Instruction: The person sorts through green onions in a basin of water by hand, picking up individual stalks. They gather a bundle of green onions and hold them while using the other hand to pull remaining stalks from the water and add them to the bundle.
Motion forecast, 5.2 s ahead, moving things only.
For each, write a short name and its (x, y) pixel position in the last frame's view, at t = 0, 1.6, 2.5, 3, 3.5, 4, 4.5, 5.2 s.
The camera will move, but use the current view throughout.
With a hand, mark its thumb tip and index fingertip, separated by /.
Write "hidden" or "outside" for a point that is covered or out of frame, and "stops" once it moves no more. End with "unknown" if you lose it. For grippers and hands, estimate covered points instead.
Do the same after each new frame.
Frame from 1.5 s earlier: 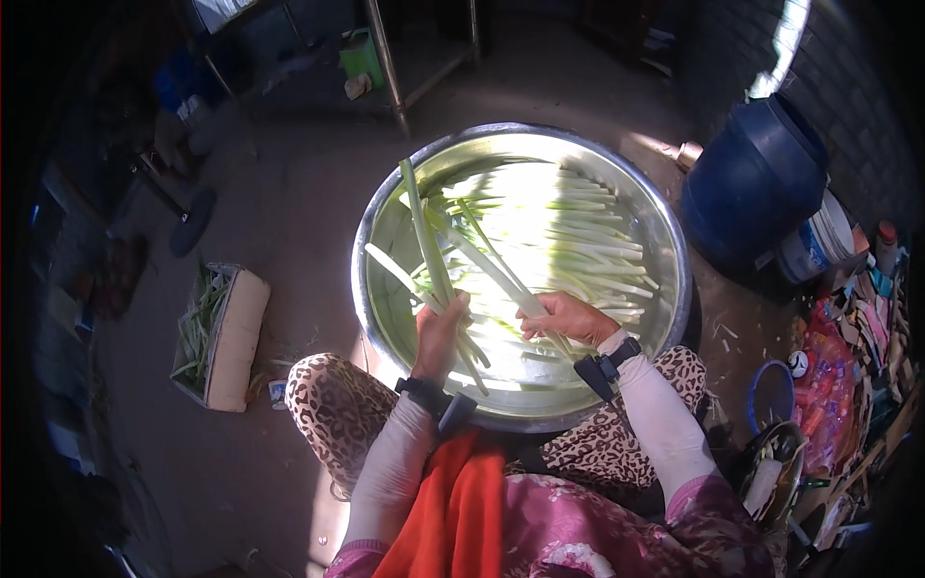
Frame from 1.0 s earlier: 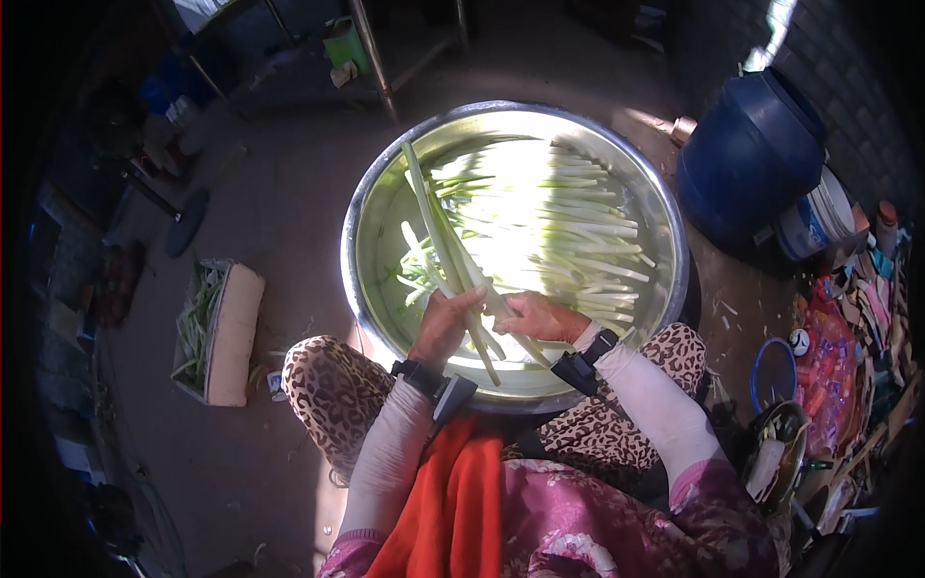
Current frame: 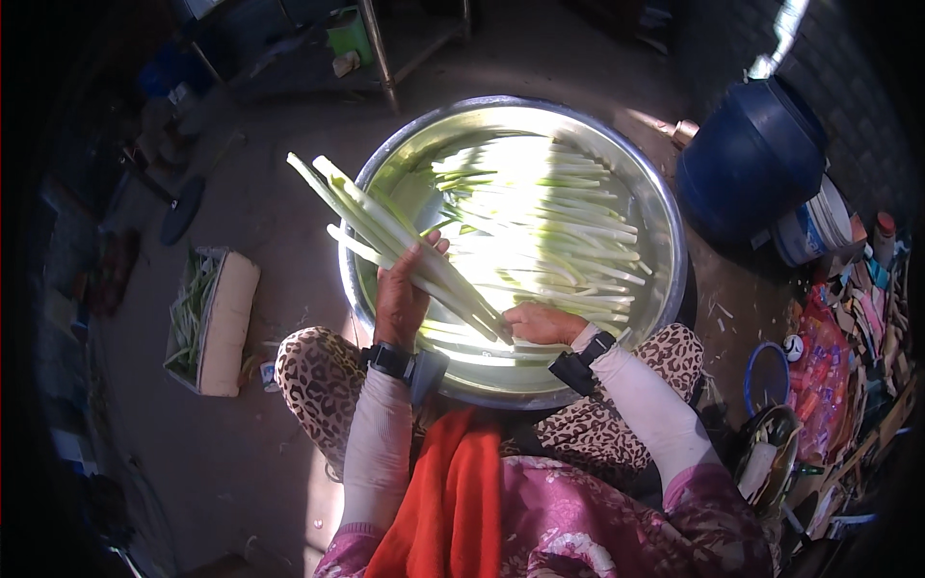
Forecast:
bundle of green onions: (406, 250) (405, 244) (392, 254) (402, 255) (406, 263) (417, 259) (419, 284) (462, 293)
few long green onion stalks: hidden hidden (506, 252) (497, 281) hidden hidden hidden hidden
left hand: (416, 246)/(418, 234) (443, 256)/(440, 251) (424, 261)/(424, 261) (435, 269)/(437, 269) (437, 280)/(438, 280) (448, 278)/(447, 279) (447, 300)/(445, 297) (493, 340)/(489, 336)
right hand: (512, 332)/(509, 333) (529, 361)/(522, 349) (556, 290)/(556, 291) (528, 294)/(525, 284) (544, 334)/(540, 324) (536, 325)/(526, 317) (519, 359)/(519, 332) (499, 348)/(502, 327)

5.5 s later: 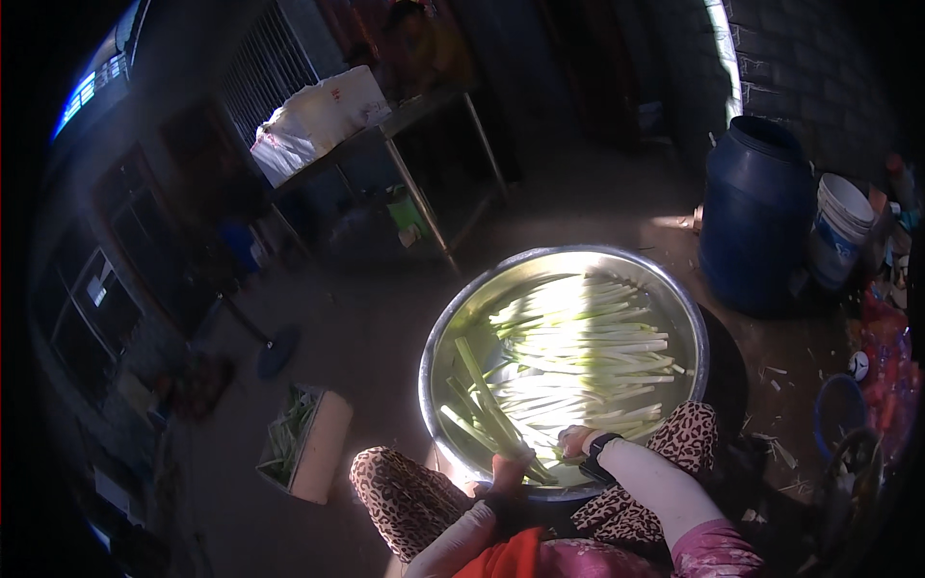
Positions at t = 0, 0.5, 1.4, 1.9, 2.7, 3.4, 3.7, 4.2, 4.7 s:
bundle of green onions: (496, 425) (502, 426) (538, 425) (533, 413) (544, 391) (550, 390) (547, 387) (540, 392) (519, 424)
left hand: (531, 453)/(529, 452) (538, 456)/(536, 456) (563, 467)/(560, 452) (560, 473)/(557, 448) (378, 506)/(376, 514) (391, 540)/(384, 543) (377, 574)/(370, 573) (480, 437)/(473, 416) (532, 445)/(539, 416)
right hand: (564, 456)/(559, 446) (573, 461)/(575, 453) (527, 460)/(515, 450) (521, 442)/(515, 440) (537, 420)/(531, 416) (546, 417)/(542, 413) (541, 415)/(538, 412) (533, 425)/(527, 420) (529, 468)/(521, 463)

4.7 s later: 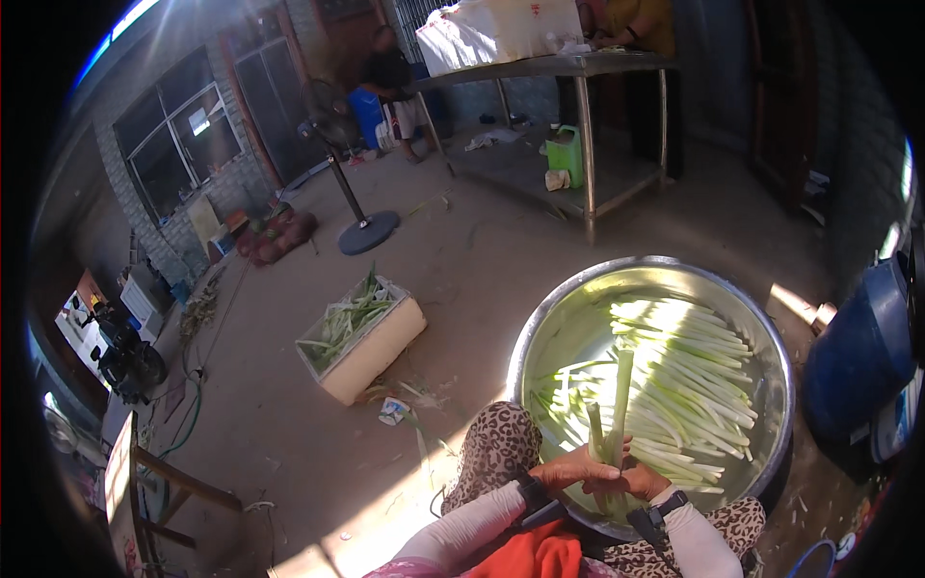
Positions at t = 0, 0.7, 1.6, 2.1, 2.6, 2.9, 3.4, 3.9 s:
bundle of green onions: (610, 441) (608, 446) (626, 445) (620, 446) (620, 450) (620, 453) (616, 450) (643, 434)
left hand: (618, 474)/(629, 440) (620, 470)/(624, 455) (602, 454)/(610, 448) (597, 442)/(605, 438) (599, 443)/(606, 445) (609, 459)/(621, 452) (602, 456)/(608, 454) (611, 474)/(623, 454)
right hand: (595, 488)/(587, 478) (599, 490)/(591, 484) (613, 475)/(604, 460) (608, 483)/(596, 459) (609, 487)/(596, 447) (610, 491)/(600, 457) (607, 488)/(597, 467) (625, 461)/(620, 451)

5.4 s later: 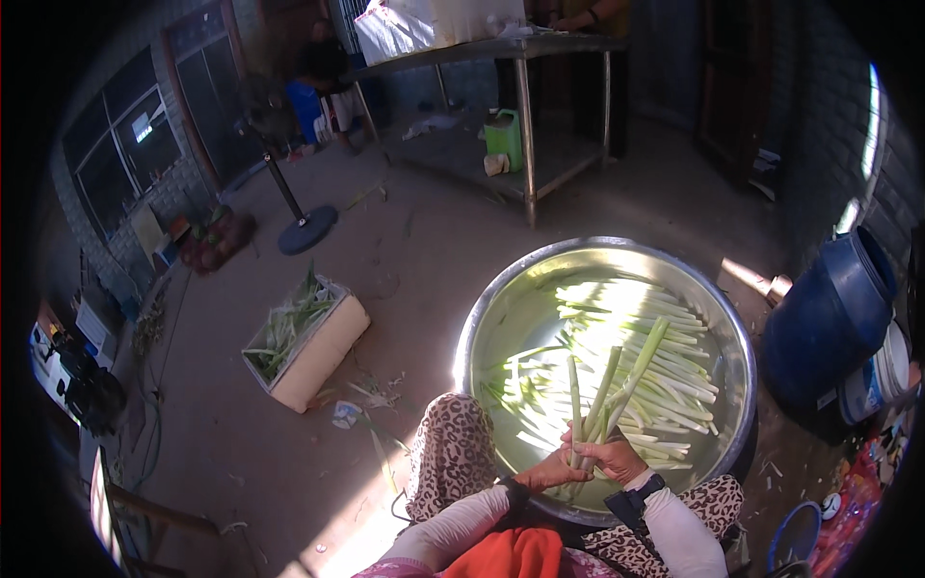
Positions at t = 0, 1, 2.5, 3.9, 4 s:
bundle of green onions: (594, 419) (574, 427) (512, 388) (519, 383) (519, 379)
handful of green onions: hidden hidden (571, 424) (554, 367) (548, 367)
left hand: (592, 478)/(596, 459) (591, 485)/(595, 472) (540, 424)/(538, 420) (554, 416)/(550, 408) (555, 415)/(551, 407)
right hand: (577, 449)/(573, 427) (566, 450)/(560, 431) (593, 454)/(594, 444) (583, 435)/(581, 425) (578, 437)/(575, 427)

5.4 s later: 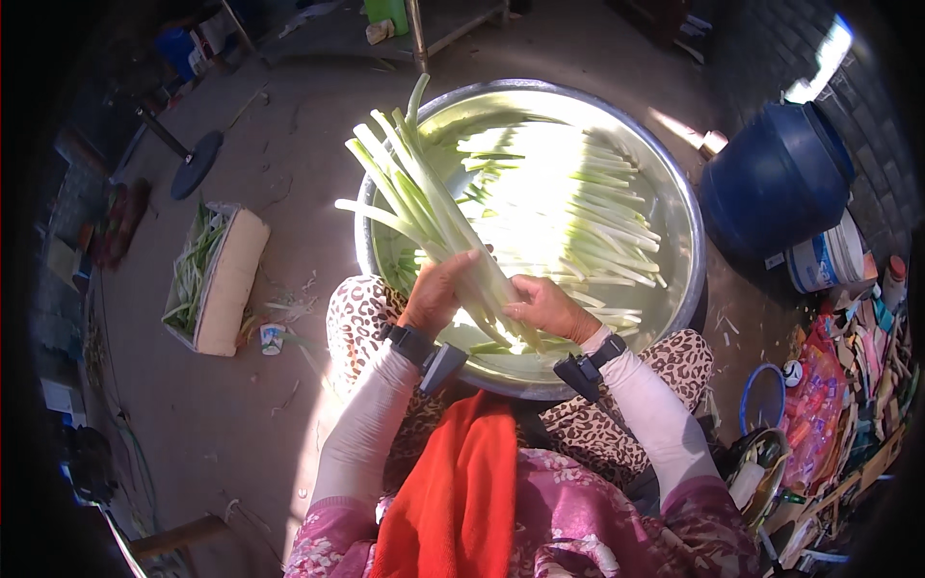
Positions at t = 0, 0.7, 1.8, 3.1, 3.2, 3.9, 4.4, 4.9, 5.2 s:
bundle of green onions: (441, 231) (463, 236) (445, 231) (407, 237) (403, 234) (415, 218) (431, 224) (455, 231) (464, 241)
short green onion stalk: hidden hidden hidden hidden hidden hidden (538, 321) (535, 248) (494, 267)
left hand: (471, 252)/(481, 254) (490, 269)/(501, 270) (471, 259)/(482, 252) (429, 234)/(437, 228) (425, 234)/(430, 227) (455, 245)/(457, 242) (472, 259)/(471, 256) (491, 270)/(488, 267) (496, 275)/(498, 268)
right hand: (507, 308)/(503, 299) (504, 302)/(512, 286) (510, 298)/(509, 284) (525, 310)/(526, 297) (535, 305)/(535, 299) (559, 312)/(557, 302) (558, 338)/(555, 321) (529, 266)/(523, 254) (501, 284)/(505, 272)

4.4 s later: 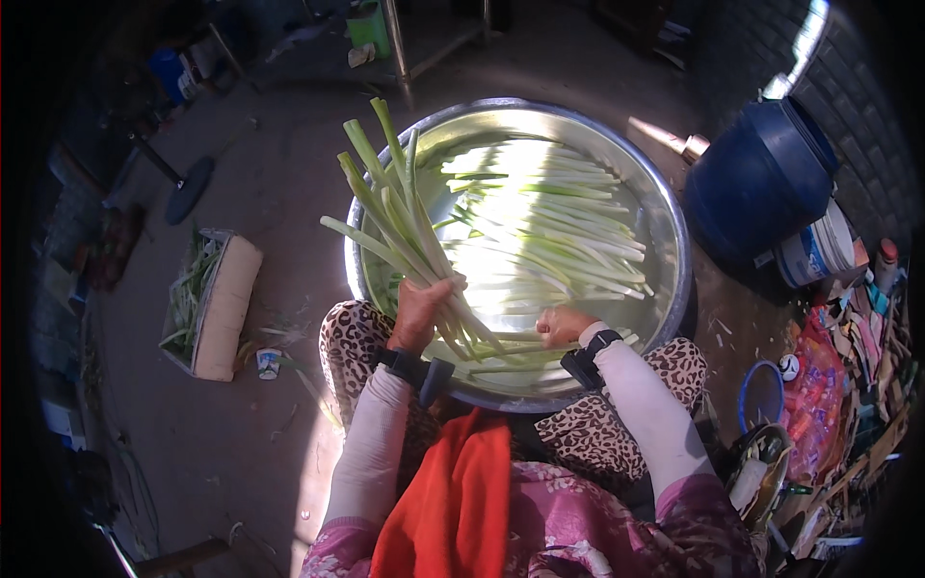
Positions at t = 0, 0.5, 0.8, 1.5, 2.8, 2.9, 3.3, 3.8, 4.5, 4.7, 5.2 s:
bundle of green onions: (415, 249) (439, 254) (448, 263) (410, 245) (392, 247) (409, 246) (438, 259) (441, 259) (459, 257) (462, 256) (434, 245)
short green onion stalk: (528, 337) (517, 266) (478, 287) hidden hidden hidden hidden hidden hidden hidden hidden
pair of green onion stalks: hidden hidden hidden hidden (560, 256) (559, 249) (473, 243) (465, 247) (485, 242) (492, 241) (461, 229)
left hand: (457, 281)/(456, 278) (476, 290)/(473, 287) (480, 295)/(482, 288) (452, 272)/(451, 271) (439, 269)/(438, 267) (453, 276)/(451, 274) (474, 286)/(477, 281) (473, 286)/(476, 278) (486, 302)/(488, 289) (486, 306)/(493, 287) (463, 282)/(466, 270)
right hand: (548, 352)/(544, 336) (513, 284)/(506, 272) (486, 303)/(489, 292) (553, 353)/(548, 343) (563, 280)/(560, 268) (554, 271)/(550, 258) (477, 268)/(472, 258) (475, 269)/(466, 255) (494, 269)/(486, 258) (500, 272)/(490, 259) (506, 311)/(498, 307)

